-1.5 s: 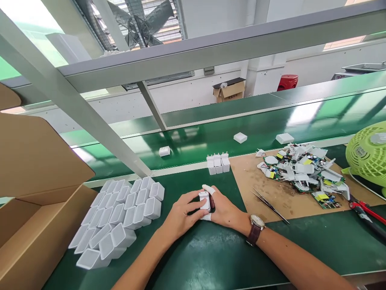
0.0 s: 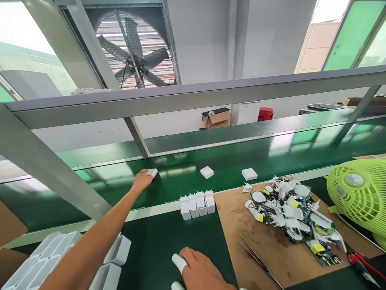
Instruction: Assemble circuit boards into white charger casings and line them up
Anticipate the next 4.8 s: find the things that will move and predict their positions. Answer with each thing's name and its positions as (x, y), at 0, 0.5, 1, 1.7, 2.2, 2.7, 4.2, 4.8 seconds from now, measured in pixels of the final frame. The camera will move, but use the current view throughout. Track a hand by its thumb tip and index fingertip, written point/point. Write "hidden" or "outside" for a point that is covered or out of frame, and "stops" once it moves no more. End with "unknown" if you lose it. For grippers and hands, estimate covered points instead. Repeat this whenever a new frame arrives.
white charger casing: (153, 172) (163, 165) (193, 168) (238, 191) outside outside outside outside
white charger casing: (207, 172) (207, 172) (198, 173) (247, 183) outside outside stops
white charger casing: (249, 174) (249, 174) (249, 174) (249, 174) (217, 187) hidden outside outside
circuit board with white plug cap: hidden hidden hidden hidden hidden hidden (259, 204) (207, 281)
left hand: (156, 175)/(152, 173) (165, 166)/(161, 163) (193, 172)/(197, 168) (229, 187)/(233, 178) outside outside outside outside/(173, 264)

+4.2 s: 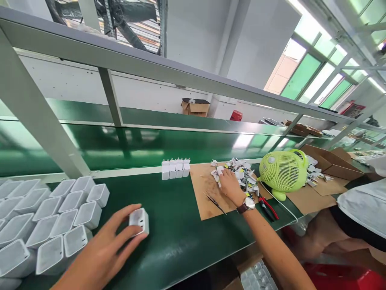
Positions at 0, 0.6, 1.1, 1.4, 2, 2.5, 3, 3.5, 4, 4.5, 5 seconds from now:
white charger casing: (139, 221) (150, 210) (148, 210) (148, 212) (152, 211) (154, 200) (146, 205) (148, 205) (148, 206) (154, 207) (151, 206)
circuit board with white plug cap: (220, 172) (180, 210) (172, 211) (171, 203) (172, 183) (165, 195) (158, 204) (159, 204) (159, 205) (157, 204) (152, 209)
left hand: (136, 237)/(139, 232) (156, 218)/(155, 200) (155, 221)/(154, 199) (155, 227)/(153, 197) (152, 226)/(152, 198) (149, 212)/(152, 193) (147, 214)/(152, 196) (149, 215)/(154, 195) (151, 216)/(155, 195) (154, 220)/(156, 196) (154, 220)/(146, 191)
right hand: (223, 183)/(217, 178) (183, 204)/(183, 189) (180, 222)/(172, 201) (180, 209)/(172, 194) (176, 195)/(175, 177) (171, 206)/(169, 185) (169, 213)/(160, 194) (169, 213)/(162, 193) (169, 213)/(162, 192) (170, 208)/(161, 200) (166, 215)/(156, 207)

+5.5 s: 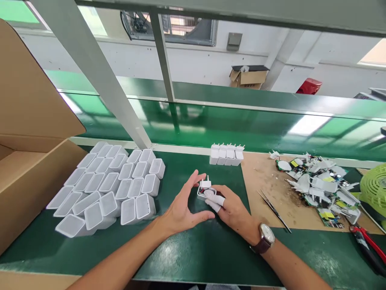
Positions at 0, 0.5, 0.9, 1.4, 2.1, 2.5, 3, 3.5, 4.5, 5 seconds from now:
white charger casing: (145, 207) (145, 207) (145, 207) (145, 207) (145, 207) (145, 207) (145, 207) (145, 207) (145, 207) (172, 202)
white charger casing: (206, 193) (206, 196) (206, 193) (205, 195) (212, 197) (207, 194) (210, 194) (208, 192) (207, 151) (207, 151)
circuit board with white plug cap: (205, 187) (201, 195) (206, 193) (204, 194) hidden hidden hidden hidden hidden hidden
left hand: (213, 214)/(196, 170) (212, 210)/(196, 169) (205, 199)/(197, 170) (204, 197)/(197, 170) (215, 210)/(202, 179) (215, 212)/(208, 184) (209, 206)/(209, 199) (214, 203)/(211, 204) (205, 165)/(199, 153) unknown
right hand: (213, 201)/(204, 193) (214, 202)/(205, 193) (212, 200)/(205, 191) (212, 201)/(206, 192) (216, 193)/(206, 198) (214, 195)/(213, 188) (204, 207)/(213, 173) (205, 207)/(211, 173) (213, 206)/(209, 187) (266, 200)/(262, 189)

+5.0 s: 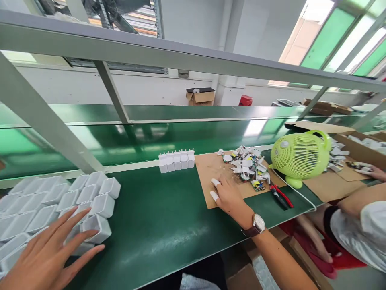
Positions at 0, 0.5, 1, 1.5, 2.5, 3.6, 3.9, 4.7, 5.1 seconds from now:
white charger casing: (126, 218) (153, 206) (159, 203) (160, 203) (156, 204) (150, 202) (150, 202) (153, 202) (155, 202)
circuit board with white plug cap: hidden (257, 183) (264, 181) (265, 165) (176, 210) (156, 197) (156, 198) (156, 197) (147, 205)
right hand: (214, 191)/(211, 184) (257, 189)/(256, 188) (260, 179)/(262, 183) (273, 166)/(268, 164) (184, 217)/(173, 201) (172, 206)/(155, 188) (171, 207)/(154, 188) (166, 206)/(155, 186) (165, 206)/(154, 198)

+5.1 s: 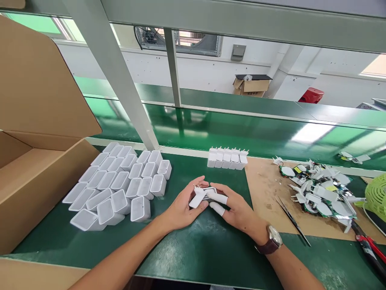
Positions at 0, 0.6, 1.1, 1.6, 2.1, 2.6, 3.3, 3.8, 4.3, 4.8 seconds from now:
white charger casing: (205, 195) (208, 193) (204, 192) (209, 192) (211, 191) (213, 192) (205, 196) (207, 195) (197, 158) (203, 155)
circuit board with white plug cap: (198, 197) (202, 188) (198, 197) (200, 199) hidden hidden hidden hidden hidden hidden
left hand: (204, 201)/(204, 177) (205, 200)/(195, 170) (199, 196)/(202, 182) (199, 195)/(201, 190) (212, 205)/(202, 179) (204, 197)/(210, 186) (206, 210)/(199, 206) (212, 210)/(212, 204) (204, 162)/(196, 158) (188, 158)/(182, 141)
right hand: (215, 203)/(207, 192) (214, 200)/(205, 193) (214, 200)/(205, 189) (212, 204)/(210, 185) (219, 188)/(211, 191) (209, 202)/(217, 179) (205, 211)/(209, 178) (205, 211)/(210, 176) (207, 209)/(207, 182) (208, 207)/(205, 186)

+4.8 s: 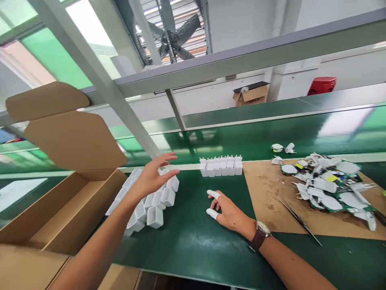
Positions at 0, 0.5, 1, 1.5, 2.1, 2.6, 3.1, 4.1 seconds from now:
white charger casing: (155, 217) (177, 216) (203, 200) (203, 202) (201, 202) (196, 204) (198, 202) (199, 202)
circuit board with white plug cap: (279, 148) (279, 148) (252, 147) (244, 139) (205, 198) (207, 197) (185, 192) (187, 193)
left hand: (179, 170)/(177, 159) (173, 224)/(175, 224) (203, 208)/(202, 211) (200, 211)/(202, 211) (202, 213)/(201, 189) (206, 222)/(198, 184) (204, 208)/(202, 187) (205, 206)/(204, 189)
right hand: (210, 212)/(206, 194) (207, 213)/(203, 198) (268, 157)/(263, 152) (247, 139)/(250, 135) (224, 201)/(222, 187) (228, 202)/(220, 186) (216, 207)/(204, 191) (216, 210)/(204, 191)

